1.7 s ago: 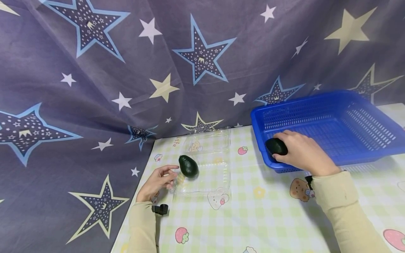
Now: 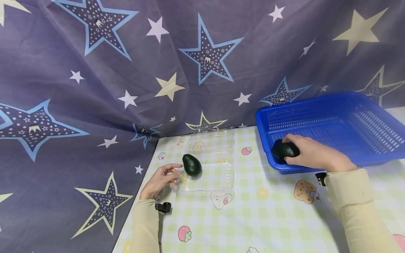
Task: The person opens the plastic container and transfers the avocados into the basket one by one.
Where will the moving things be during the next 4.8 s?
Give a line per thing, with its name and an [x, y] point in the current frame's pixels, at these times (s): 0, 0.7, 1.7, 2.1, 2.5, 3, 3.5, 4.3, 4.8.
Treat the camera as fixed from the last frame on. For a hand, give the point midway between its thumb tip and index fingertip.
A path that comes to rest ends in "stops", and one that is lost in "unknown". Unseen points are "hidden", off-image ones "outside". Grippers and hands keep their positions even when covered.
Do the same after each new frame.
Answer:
right hand: [276, 151] [279, 151] [242, 144] [225, 146] [209, 151] [196, 157] [192, 160] [185, 166] [182, 171]

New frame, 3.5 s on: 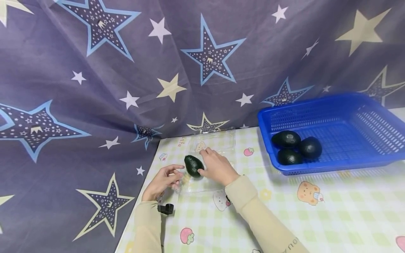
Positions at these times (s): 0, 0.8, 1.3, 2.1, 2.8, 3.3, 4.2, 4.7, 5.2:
dark green avocado: [194, 167] [192, 166] [190, 172] [199, 161] [217, 152] [230, 149] [253, 144] [264, 137] [277, 135]
right hand: [194, 161] [187, 167] [184, 172] [192, 160] [210, 152] [224, 148] [247, 143] [257, 137] [270, 135]

